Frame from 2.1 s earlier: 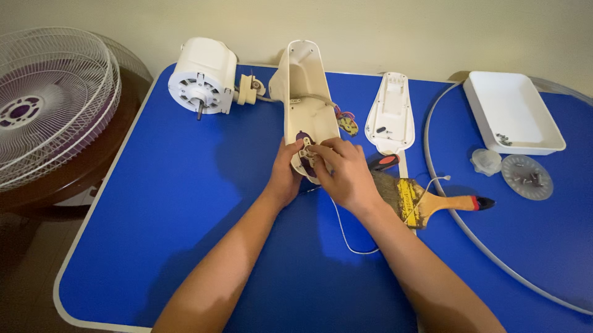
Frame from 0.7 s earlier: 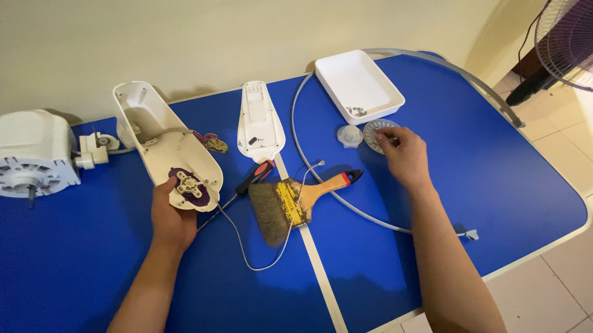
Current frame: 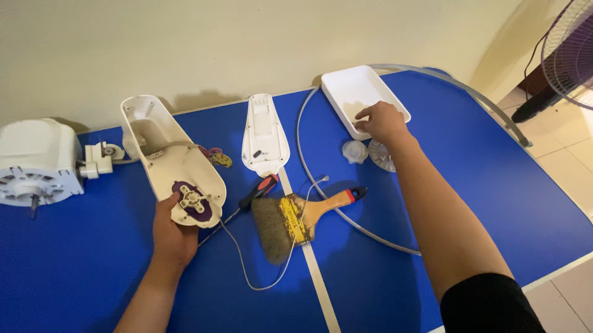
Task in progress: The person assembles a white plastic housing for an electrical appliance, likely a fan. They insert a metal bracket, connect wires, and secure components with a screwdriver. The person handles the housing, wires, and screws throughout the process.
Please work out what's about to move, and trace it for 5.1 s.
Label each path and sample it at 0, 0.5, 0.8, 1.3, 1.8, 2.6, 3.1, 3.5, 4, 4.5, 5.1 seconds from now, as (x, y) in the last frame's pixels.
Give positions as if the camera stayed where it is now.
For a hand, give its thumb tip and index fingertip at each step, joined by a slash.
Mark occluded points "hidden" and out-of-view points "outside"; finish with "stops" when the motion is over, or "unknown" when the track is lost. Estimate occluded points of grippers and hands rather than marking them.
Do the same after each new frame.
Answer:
white plastic fan housing: (173, 161) (176, 159) (173, 161) (172, 156) (177, 155) (180, 157) (183, 156) stops
small round metal fitting: hidden (362, 125) (357, 106) (221, 151) (193, 189) (186, 201) (186, 200) (187, 198) (180, 202) stops
right hand: (357, 128)/(358, 119) (362, 130)/(362, 125) (358, 108)/(363, 104) (229, 153)/(225, 142) (199, 190)/(200, 181) (195, 196)/(186, 191) (189, 207)/(194, 199) (190, 204)/(199, 199) (199, 216)/(181, 203) (198, 219)/(182, 202) (197, 224)/(184, 205)

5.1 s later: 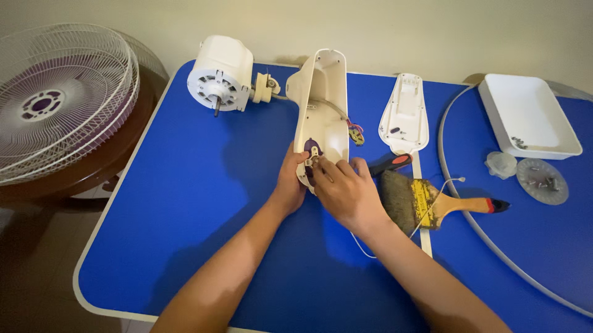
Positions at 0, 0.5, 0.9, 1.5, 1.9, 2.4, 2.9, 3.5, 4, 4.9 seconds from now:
right hand: (318, 186)/(314, 164) (324, 177)/(318, 160) (321, 182)/(315, 162) (320, 177)/(312, 162) (315, 184)/(308, 163) (317, 181)/(309, 162) (326, 176)/(316, 159) (316, 182)/(310, 162) (321, 175)/(315, 158) (326, 178)/(317, 161)

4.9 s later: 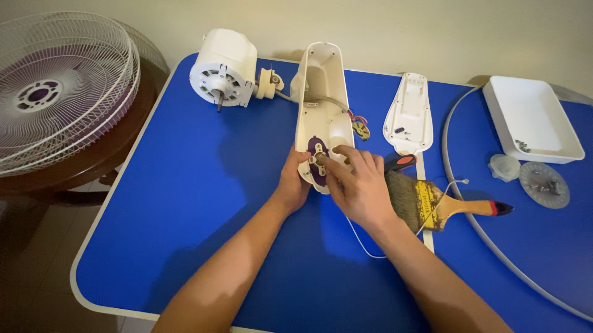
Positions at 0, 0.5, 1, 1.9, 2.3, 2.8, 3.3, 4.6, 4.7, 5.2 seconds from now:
small round metal fitting: (319, 158) (320, 158) (323, 158) (319, 163) (320, 162) (320, 161) (319, 161) (321, 165) (325, 166) (329, 166)
black and red screwdriver: (395, 164) (395, 164) (395, 164) (378, 174) (378, 176) (399, 172) (424, 145) (418, 151) (412, 153) (391, 160)
wide paintbrush with wooden handle: (439, 205) (439, 205) (439, 205) (439, 205) (445, 213) (460, 225) (480, 229) stops
left hand: (305, 152)/(316, 138) (305, 151)/(315, 138) (321, 163)/(318, 149) (306, 156)/(316, 140) (304, 155)/(315, 142) (303, 154)/(316, 144) (305, 153)/(314, 142) (305, 157)/(318, 147) (309, 157)/(322, 151) (310, 168)/(314, 134)
right hand: (330, 175)/(322, 158) (331, 177)/(323, 161) (333, 173)/(328, 157) (396, 170)/(394, 161) (393, 186)/(385, 166) (418, 181)/(411, 160) (441, 165)/(443, 145) (454, 153)/(458, 154) (441, 158)/(446, 157) (402, 183)/(401, 167)

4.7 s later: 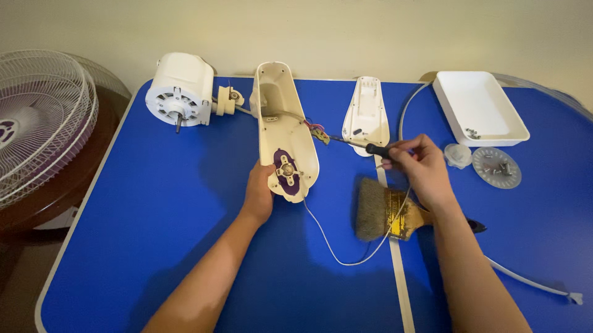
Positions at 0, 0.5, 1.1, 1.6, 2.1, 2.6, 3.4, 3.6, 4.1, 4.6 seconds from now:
black and red screwdriver: (369, 148) (349, 157) (344, 157) hidden hidden hidden (299, 162) stops
yellow rotary switch with wires: (321, 135) (321, 135) (321, 135) (315, 133) hidden hidden (324, 119) (319, 124) (298, 152) (293, 166)
left hand: (271, 164)/(284, 156) (272, 175)/(274, 140) (271, 173)/(274, 140) (272, 171)/(274, 141) (272, 172)/(273, 140) (278, 171)/(269, 139) (273, 166)/(269, 138) (275, 161)/(269, 137) (267, 145)/(264, 130) (262, 142)/(264, 129)
right hand: (395, 149)/(400, 148) (362, 178)/(359, 163) (358, 172)/(356, 162) (297, 129)/(302, 111) (304, 127)/(301, 118) (303, 124)/(298, 109) (325, 111)/(312, 121) (323, 120)/(313, 119) (310, 149)/(310, 141) (305, 166)/(309, 160)

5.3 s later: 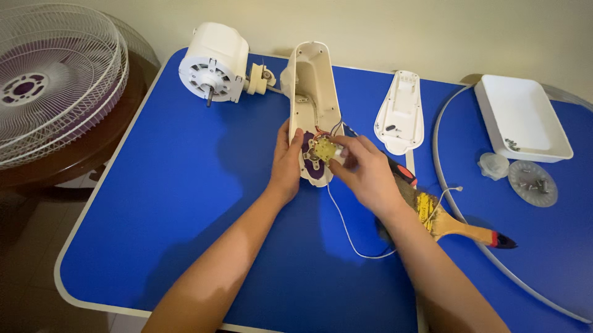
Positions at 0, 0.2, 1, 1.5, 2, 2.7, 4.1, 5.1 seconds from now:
white plastic fan housing: (314, 113) (315, 113) (298, 113) (298, 121) (291, 117) (299, 121) (298, 108) (299, 109)
small round metal fitting: (314, 155) (314, 155) (292, 154) (277, 158) (273, 155) (280, 159) (287, 148) (290, 150)
yellow rotary switch with wires: (324, 149) (341, 135) (348, 72) (356, 43) (352, 54) (341, 103) (316, 167) (316, 167)
left hand: (298, 129)/(299, 117) (298, 130)/(298, 117) (278, 128)/(280, 116) (277, 131)/(279, 119) (267, 125)/(272, 115) (275, 131)/(278, 119) (276, 121)/(280, 109) (281, 122)/(284, 110)
right hand: (332, 164)/(333, 140) (339, 151)/(342, 137) (359, 71)/(346, 73) (371, 43)/(357, 50) (365, 49)/(357, 57) (350, 97)/(343, 103) (319, 112)/(317, 125) (323, 83)/(326, 71)

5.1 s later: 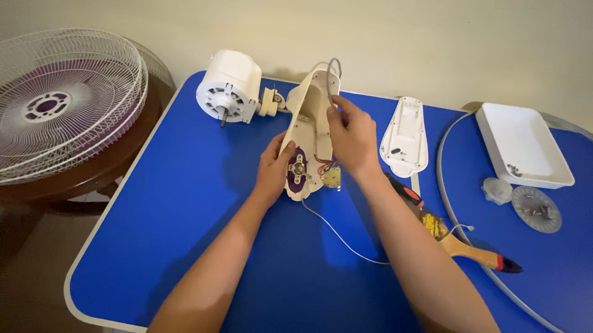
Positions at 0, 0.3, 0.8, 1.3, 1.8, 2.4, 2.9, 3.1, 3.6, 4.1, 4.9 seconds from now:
yellow rotary switch with wires: (331, 177) (331, 177) (331, 177) (325, 180) (315, 154) (305, 151) (306, 159) (302, 161) (302, 163) (301, 164) (306, 168)
gray power cable: (329, 81) (321, 85) (313, 92) stops
left hand: (292, 143)/(294, 132) (290, 143)/(293, 133) (287, 142)/(290, 132) (285, 141)/(290, 131) (291, 143)/(295, 132) (288, 143)/(292, 133) (286, 142)/(293, 134) (292, 144)/(295, 135) (299, 153)/(293, 134) (296, 152)/(294, 133) (303, 160)/(294, 134)
right hand: (331, 110)/(334, 99) (315, 137)/(314, 117) (339, 142)/(344, 133) (325, 190)/(333, 197) (319, 170)/(319, 159) (315, 173)/(309, 153) (316, 177)/(306, 156) (311, 182)/(303, 158) (312, 175)/(309, 159) (309, 177)/(310, 162) (321, 189)/(306, 174)

